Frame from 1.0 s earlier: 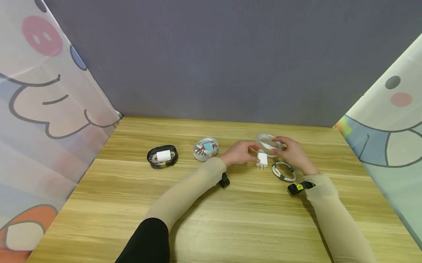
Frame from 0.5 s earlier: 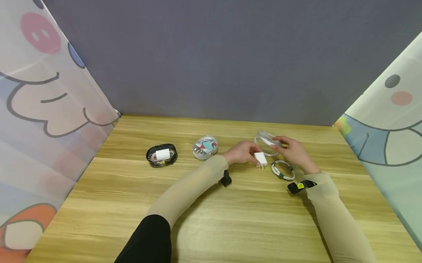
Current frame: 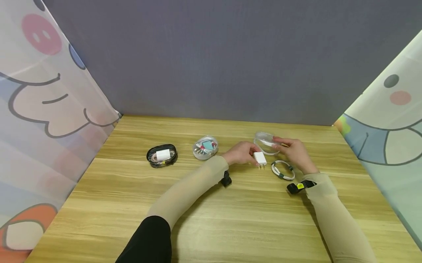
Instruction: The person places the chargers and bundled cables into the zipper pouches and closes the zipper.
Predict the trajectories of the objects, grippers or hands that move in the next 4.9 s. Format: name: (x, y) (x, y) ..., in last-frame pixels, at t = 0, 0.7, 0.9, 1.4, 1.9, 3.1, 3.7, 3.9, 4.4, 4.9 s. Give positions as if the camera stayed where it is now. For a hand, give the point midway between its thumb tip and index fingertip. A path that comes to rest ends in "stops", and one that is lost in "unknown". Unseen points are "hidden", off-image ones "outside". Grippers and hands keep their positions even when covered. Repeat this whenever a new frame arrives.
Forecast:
white charger plug: (260, 159) (259, 149) (259, 146) (258, 143) (258, 145) (260, 148) stops
coiled white cable with green ties: (284, 170) (284, 170) (284, 170) (284, 170) (284, 170) (284, 171) (281, 175) (279, 174) (276, 170) (269, 152)
left hand: (261, 162) (260, 151) (260, 147) (259, 144) (259, 146) (280, 171) (276, 179) (275, 179) (271, 174) (263, 158)

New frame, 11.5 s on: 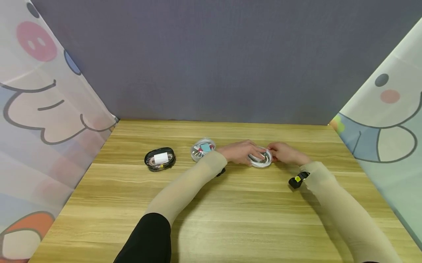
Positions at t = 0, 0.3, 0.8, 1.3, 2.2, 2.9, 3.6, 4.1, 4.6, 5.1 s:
white charger plug: (262, 156) (261, 157) (260, 157) (260, 157) (261, 160) (261, 161) (261, 161) (260, 162) (260, 166) (258, 165)
right hand: (270, 155) (270, 156) (273, 157) (276, 164) (276, 160) (278, 162) (276, 173) (276, 168) (274, 165) (276, 168)

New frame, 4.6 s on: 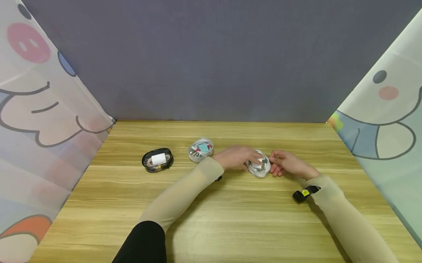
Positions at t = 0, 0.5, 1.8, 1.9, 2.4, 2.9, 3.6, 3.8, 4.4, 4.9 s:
right hand: (273, 164) (274, 167) (274, 171) (274, 171) (272, 175) (270, 177) (270, 176) (272, 173) (271, 161) (272, 164)

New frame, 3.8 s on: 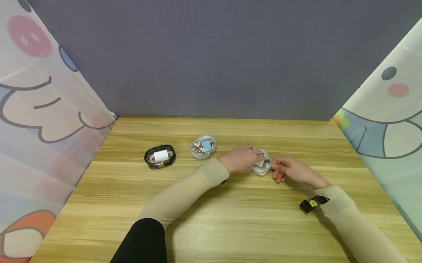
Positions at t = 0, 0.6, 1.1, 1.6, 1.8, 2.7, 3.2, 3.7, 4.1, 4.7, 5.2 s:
left hand: (260, 169) (259, 169) (257, 166) (257, 163) (257, 164) (259, 172) (260, 171) (259, 171) (261, 171) (238, 158) (215, 151)
right hand: (275, 171) (275, 159) (275, 162) (277, 169) (278, 168) (276, 158) (279, 166) (279, 167) (283, 160) (280, 161) (267, 159)

